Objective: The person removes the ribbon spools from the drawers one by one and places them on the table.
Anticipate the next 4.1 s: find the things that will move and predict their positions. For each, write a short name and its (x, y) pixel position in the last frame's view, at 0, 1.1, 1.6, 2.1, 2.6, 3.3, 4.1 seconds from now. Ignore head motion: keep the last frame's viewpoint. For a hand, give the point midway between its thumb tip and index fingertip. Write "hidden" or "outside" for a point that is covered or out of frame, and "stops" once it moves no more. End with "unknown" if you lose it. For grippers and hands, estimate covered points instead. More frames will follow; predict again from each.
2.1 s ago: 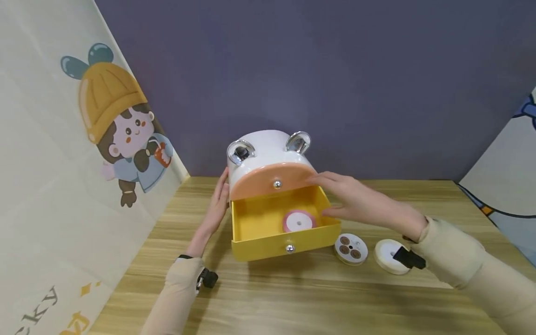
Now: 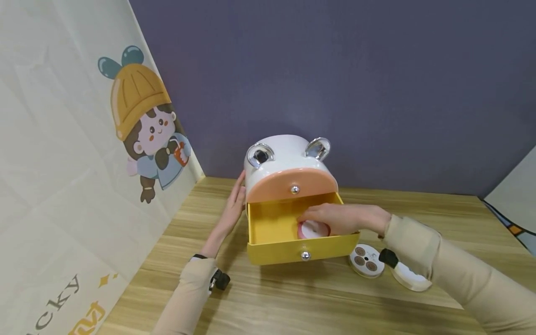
pink ribbon spool: (313, 230) (327, 214) (363, 208) (383, 203) (378, 211) (374, 217) (390, 224)
right hand: (310, 231) (325, 216) (359, 211) (380, 207) (376, 214) (372, 221) (388, 228)

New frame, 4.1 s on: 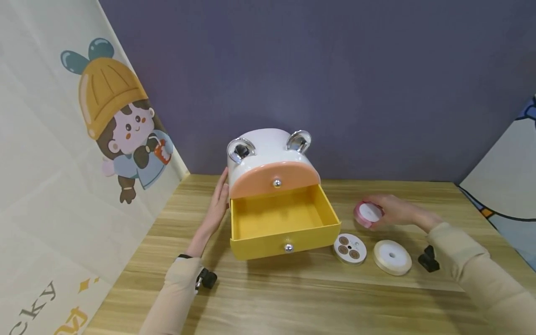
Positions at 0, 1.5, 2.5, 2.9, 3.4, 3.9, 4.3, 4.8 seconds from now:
pink ribbon spool: (369, 214) (410, 228) (405, 233) stops
yellow drawer: (284, 225) (284, 225) (284, 225) (284, 225) (285, 225) (283, 220) (280, 213) (278, 206)
right hand: (370, 217) (411, 232) (384, 232) (322, 268) (288, 255) (285, 244) (281, 227) (279, 215)

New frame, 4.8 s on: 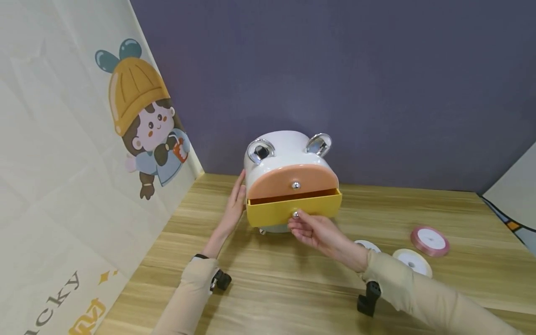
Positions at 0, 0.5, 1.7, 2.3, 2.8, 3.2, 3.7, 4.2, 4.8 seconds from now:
gray-green drawer: (280, 229) (280, 229) (289, 226) (292, 226) (293, 231) (295, 236) (298, 243) stops
right hand: (297, 217) (294, 211) (292, 230) (292, 234) (295, 244) (297, 254) (300, 268) (303, 274) (308, 259)

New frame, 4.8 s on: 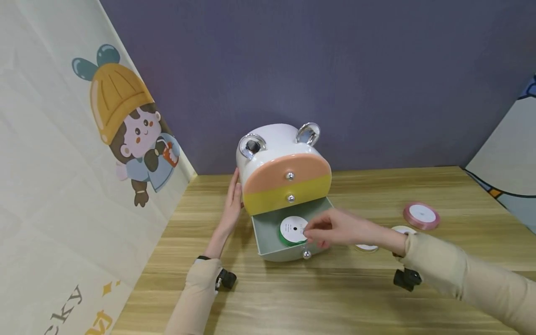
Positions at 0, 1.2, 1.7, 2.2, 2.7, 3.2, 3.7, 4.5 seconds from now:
green ribbon spool: (294, 230) (289, 229) (288, 230) (289, 227) (299, 219) (360, 211) (409, 233) (456, 246)
right hand: (309, 243) (291, 241) (289, 238) (292, 234) (302, 228) (357, 216) (408, 237) (461, 250)

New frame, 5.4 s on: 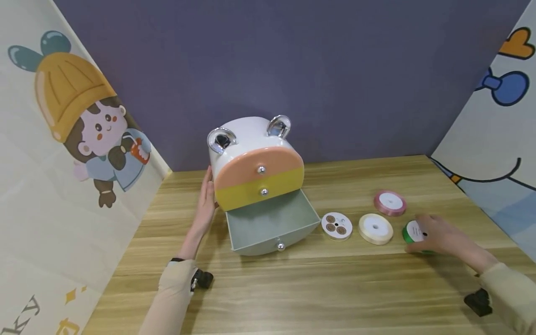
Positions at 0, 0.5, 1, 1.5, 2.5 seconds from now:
right hand: (418, 234) (365, 236) (304, 262) (284, 254) (275, 233)

